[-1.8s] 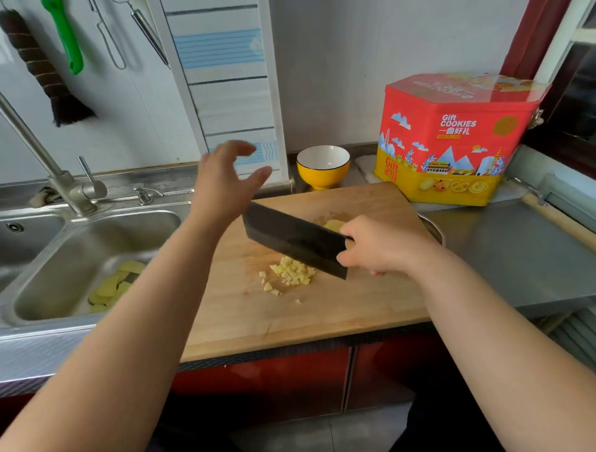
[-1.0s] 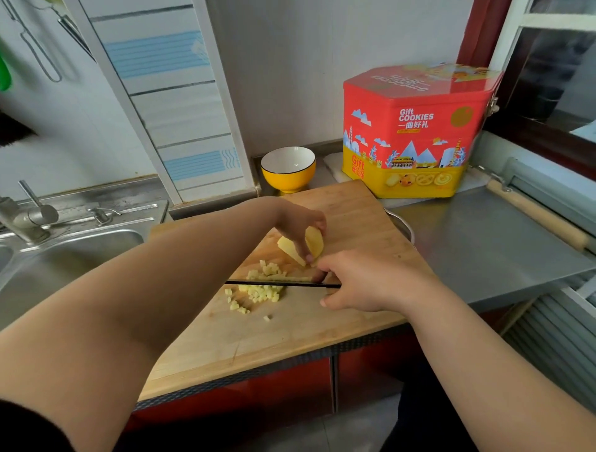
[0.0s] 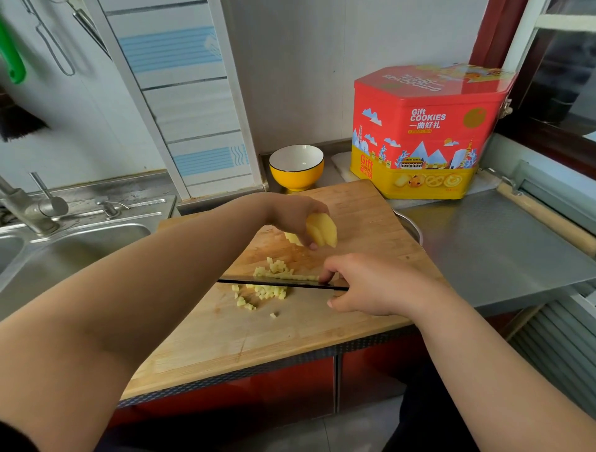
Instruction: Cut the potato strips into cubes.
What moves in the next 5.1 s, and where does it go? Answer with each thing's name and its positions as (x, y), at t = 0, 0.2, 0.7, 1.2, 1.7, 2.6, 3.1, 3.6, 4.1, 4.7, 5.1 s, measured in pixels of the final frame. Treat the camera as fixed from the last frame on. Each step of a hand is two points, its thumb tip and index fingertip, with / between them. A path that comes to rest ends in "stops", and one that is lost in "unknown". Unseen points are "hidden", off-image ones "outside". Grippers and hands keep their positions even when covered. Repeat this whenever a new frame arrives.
cleaver with wooden handle: (283, 283) (281, 281) (269, 245) (242, 269) (258, 246) (241, 273) (229, 294) (279, 262) (336, 225) (328, 222) (297, 236)
pile of diced potato: (269, 284) (269, 284) (269, 284) (269, 284) (269, 284) (269, 273) (268, 267) hidden hidden (331, 244) hidden
stack of potato slices: (319, 230) (316, 217) (218, 165) (112, 192) (199, 273) (143, 265) (143, 262) (164, 263) (226, 257) (227, 267) (227, 275)
left hand: (318, 248)/(328, 219) (320, 235)/(326, 208) (250, 171)/(236, 136) (182, 178)/(156, 154) (230, 266)/(230, 247) (174, 251)/(182, 235) (178, 245)/(175, 231) (191, 252)/(187, 239) (244, 257)/(228, 235) (283, 197)/(281, 169) (379, 250)/(390, 234)
right hand: (325, 297)/(316, 278) (325, 296)/(316, 278) (307, 255)/(306, 255) (275, 279)/(277, 285) (282, 260)/(283, 264) (270, 285)/(270, 290) (257, 304)/(262, 308) (309, 269)/(312, 267) (359, 233)/(365, 213) (350, 244)/(378, 226) (353, 268)/(379, 239)

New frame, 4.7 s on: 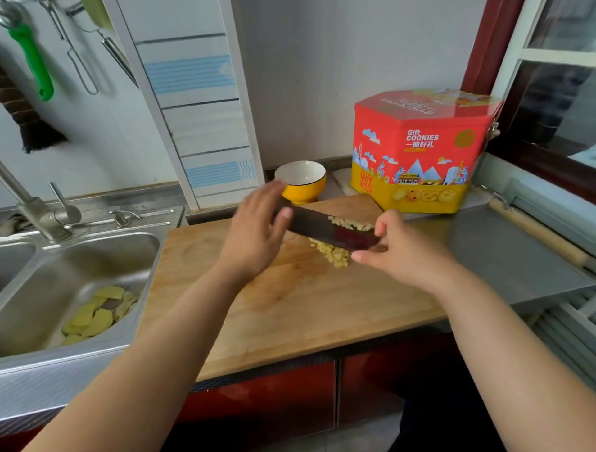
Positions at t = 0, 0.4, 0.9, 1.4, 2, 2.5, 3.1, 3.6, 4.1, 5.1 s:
cleaver with wooden handle: (331, 230) (302, 243) (368, 260) (369, 249) (345, 216) (293, 237) (295, 235) (290, 237) stops
pile of diced potato: (333, 252) hidden hidden hidden (314, 234) stops
stack of potato slices: (237, 270) (238, 277) (238, 277) (238, 277) (238, 277) (232, 275) (252, 294) (249, 294) (264, 286) (271, 281)
left hand: (290, 207)/(288, 181) (378, 257)/(388, 243) (362, 242)/(366, 224) (320, 218)/(309, 210) (264, 220)/(271, 200) (240, 287)/(227, 263) (253, 285)/(259, 276) (266, 307)/(253, 265) (276, 297)/(265, 256) (227, 272)/(215, 262)
right hand: (351, 251)/(377, 234) (353, 274)/(378, 247) (367, 278)/(398, 252) (387, 273)/(423, 249) (366, 239)/(384, 234) (304, 247)/(312, 234) (307, 246)/(316, 229) (303, 256)/(309, 233) stops

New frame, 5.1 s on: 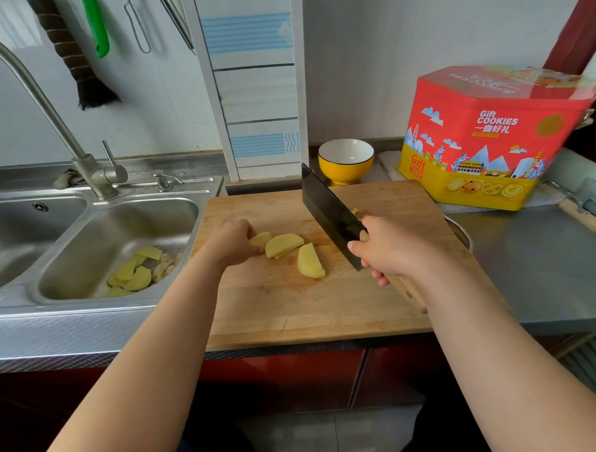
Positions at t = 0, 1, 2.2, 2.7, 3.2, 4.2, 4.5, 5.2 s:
cleaver with wooden handle: (335, 219) (340, 218) (343, 223) (343, 224) (341, 222) (325, 236) stops
half-moon potato slice: (284, 245) (287, 247) (282, 237) (265, 232) (264, 228) (257, 232) stops
left hand: (265, 247)/(254, 235) (276, 237)/(285, 223) (285, 243)/(284, 226) (272, 215)/(271, 212) (269, 231)/(255, 212) (321, 271)/(307, 252) (325, 273)/(311, 251) (334, 277)/(317, 254)
right hand: (349, 242)/(357, 221) (355, 239)/(360, 222) (357, 245)/(364, 223) (356, 245)/(363, 225) (355, 247)/(360, 226) (348, 259)/(346, 247) (352, 256)/(351, 253) (358, 262)/(357, 245)

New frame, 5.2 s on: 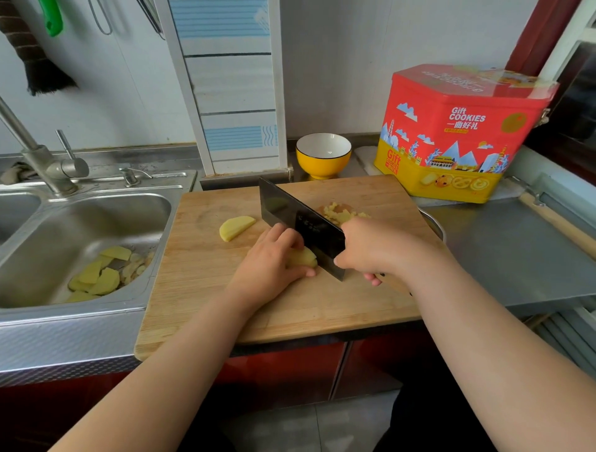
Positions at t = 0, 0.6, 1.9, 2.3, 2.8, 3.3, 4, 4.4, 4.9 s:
left hand: (316, 271)/(299, 249) (301, 252)/(300, 248) (297, 250)/(299, 251) (294, 250)/(298, 252) (293, 250)/(297, 251) (294, 251)/(297, 252) (292, 251)/(295, 251) stops
right hand: (340, 256)/(338, 239) (344, 254)/(340, 240) (340, 251)/(337, 244) (348, 242)/(356, 245) (343, 252)/(338, 241) (342, 252)/(346, 249) (338, 254)/(337, 242) (342, 256)/(350, 257) (339, 252)/(339, 244)

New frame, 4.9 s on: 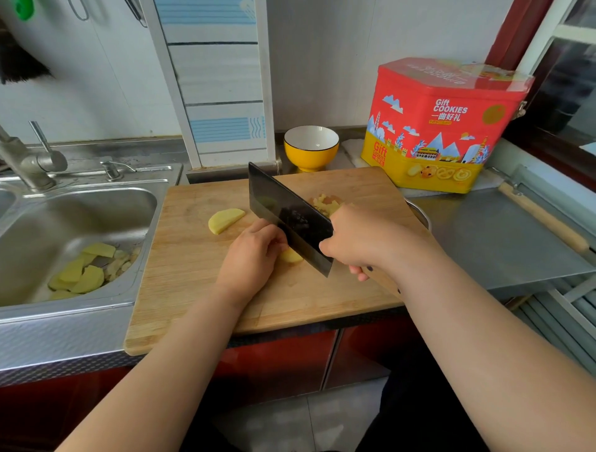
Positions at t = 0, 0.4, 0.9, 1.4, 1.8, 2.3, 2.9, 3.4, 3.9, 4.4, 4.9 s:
cleaver with wooden handle: (295, 220) (293, 226) (304, 211) (292, 221) (289, 225) (302, 226) (290, 225) (288, 228) (295, 215) (295, 232) (288, 229)
left hand: (278, 244)/(283, 245) (279, 243)/(283, 244) (279, 244)/(282, 245) (280, 246)/(282, 249) (279, 247)/(281, 250) (281, 248)/(284, 251) (275, 250)/(281, 252) (277, 251)/(280, 252) (284, 249)/(283, 246) (306, 153)/(289, 183) (307, 231)/(294, 234)
right hand: (330, 241)/(329, 234) (328, 247)/(327, 237) (332, 237)/(342, 242) (325, 238)/(326, 239) (321, 245)/(323, 233) (331, 248)/(341, 250) (323, 243)/(323, 241) (323, 251)/(323, 247) (324, 238)/(333, 244) (311, 240)/(320, 240) (298, 250)/(315, 255)

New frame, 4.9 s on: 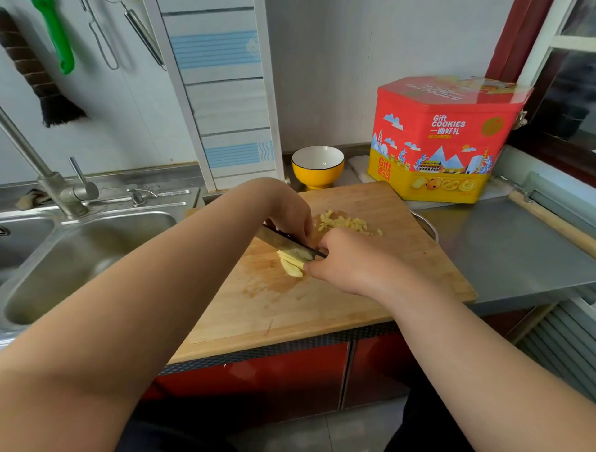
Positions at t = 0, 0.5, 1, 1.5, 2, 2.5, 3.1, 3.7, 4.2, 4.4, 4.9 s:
cleaver with wooden handle: (292, 244) (288, 250) (288, 250) (324, 224) (326, 231) (326, 229) (328, 228) (317, 233) stops
stack of potato slices: (292, 264) (295, 263) (290, 262) (296, 262) (299, 263) (302, 257) (312, 251) (301, 260) (298, 267) (298, 266) (300, 262)
left hand: (312, 246)/(300, 250) (301, 239)/(303, 251) (313, 241)/(307, 248) (297, 271)/(301, 224) (305, 272)/(307, 251) (318, 266)/(291, 235) (311, 254)/(306, 248) (312, 272)/(298, 250) (313, 283)/(297, 257) (313, 281)/(292, 262) (308, 277)/(299, 264)
right hand: (302, 264)/(319, 268) (305, 267)/(318, 264) (298, 265)/(308, 258) (344, 241)/(352, 249) (345, 245)/(351, 241) (346, 240)/(350, 231) (350, 241)/(354, 229) (342, 243)/(342, 234) (341, 247)/(342, 238) (340, 248)/(344, 248) (339, 249)/(339, 243)

